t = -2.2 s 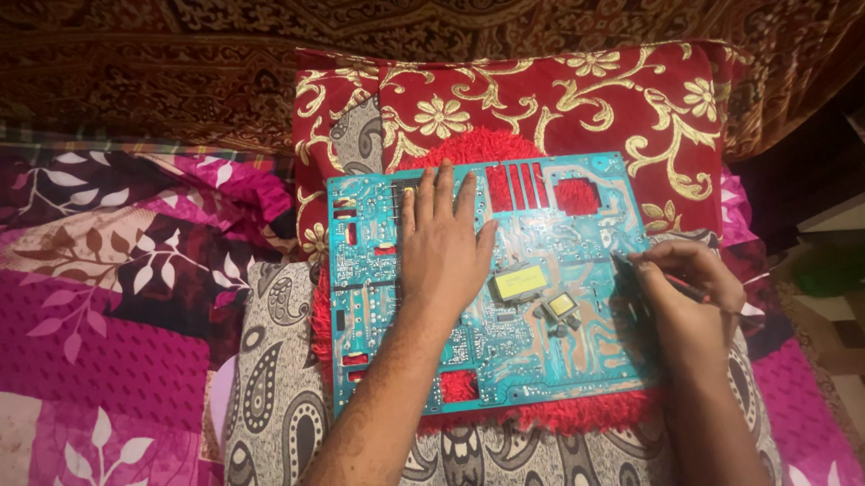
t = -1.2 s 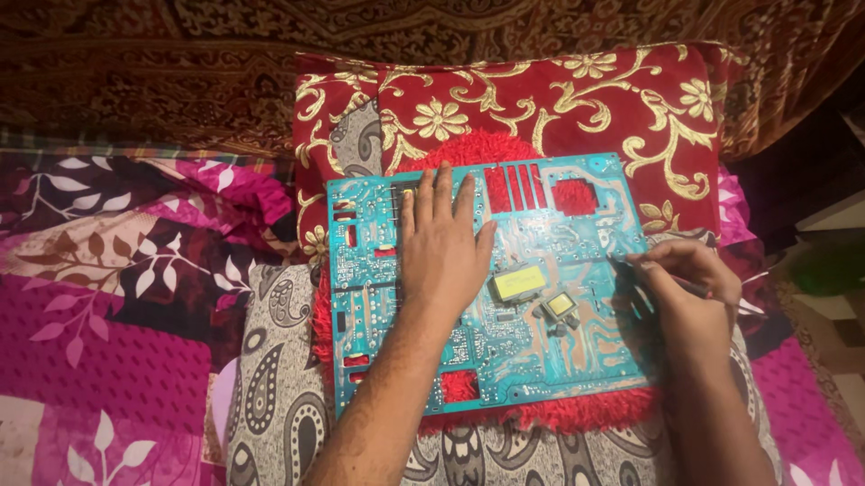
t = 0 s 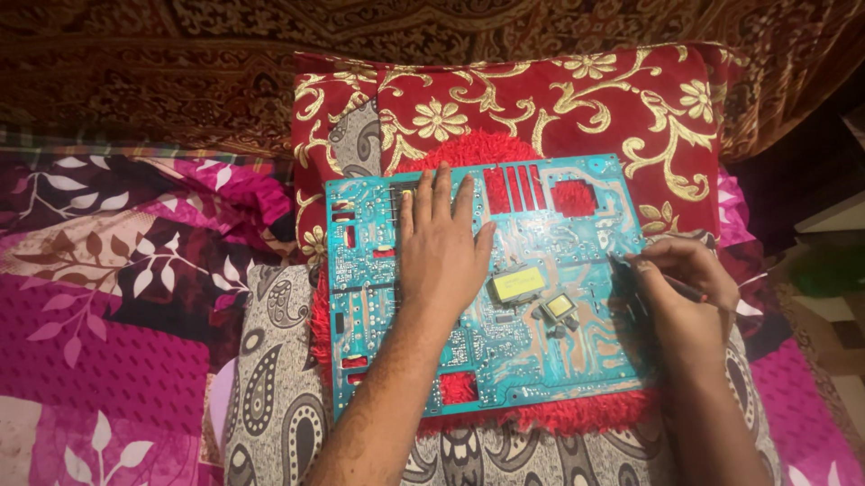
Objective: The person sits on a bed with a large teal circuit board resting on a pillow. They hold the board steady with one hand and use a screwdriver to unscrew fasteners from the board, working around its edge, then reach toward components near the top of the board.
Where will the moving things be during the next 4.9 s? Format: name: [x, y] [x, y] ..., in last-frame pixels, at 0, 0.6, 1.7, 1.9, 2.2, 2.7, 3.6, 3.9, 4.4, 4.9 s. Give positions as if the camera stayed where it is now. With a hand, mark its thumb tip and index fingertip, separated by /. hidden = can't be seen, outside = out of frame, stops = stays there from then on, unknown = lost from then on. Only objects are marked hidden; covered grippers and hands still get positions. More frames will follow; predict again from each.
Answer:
thin red and black screwdriver: [679, 286] [682, 283] [679, 284] [678, 282] [676, 286] [671, 286] [729, 236] [574, 259] [565, 174] [529, 130]
large teal circuit board: [487, 285] [487, 285] [487, 285] [487, 285] [487, 285] [487, 285] [502, 282] stops
left hand: [493, 223]/[465, 173] [493, 223]/[465, 171] [492, 223]/[464, 173] [493, 222]/[465, 173] [493, 223]/[465, 173] [489, 209]/[455, 154] [353, 241]/[339, 212] [368, 254]/[344, 219] [447, 261]/[430, 213] [456, 220]/[432, 172]
right hand: [639, 259]/[649, 250] [643, 261]/[649, 252] [642, 263]/[644, 256] [641, 261]/[643, 255] [640, 263]/[642, 259] [641, 263]/[641, 256] [678, 235]/[682, 223] [553, 273]/[536, 273] [531, 203]/[535, 195] [500, 133]/[498, 143]

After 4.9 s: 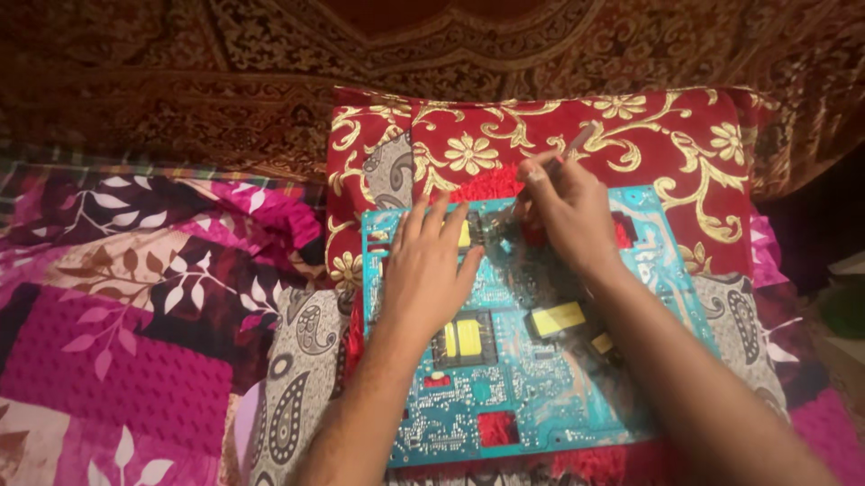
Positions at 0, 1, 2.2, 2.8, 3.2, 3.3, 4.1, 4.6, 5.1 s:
thin red and black screwdriver: [557, 165] [489, 185] [481, 192] [516, 168] [504, 165] [505, 170] [515, 206] [500, 215] hidden
right hand: [528, 167]/[525, 175] [471, 204]/[489, 197] [469, 201]/[490, 195] [493, 186]/[504, 175] [500, 199]/[508, 191] [503, 200]/[519, 201] [509, 204]/[521, 194] [514, 223]/[500, 222] [508, 217]/[512, 223]

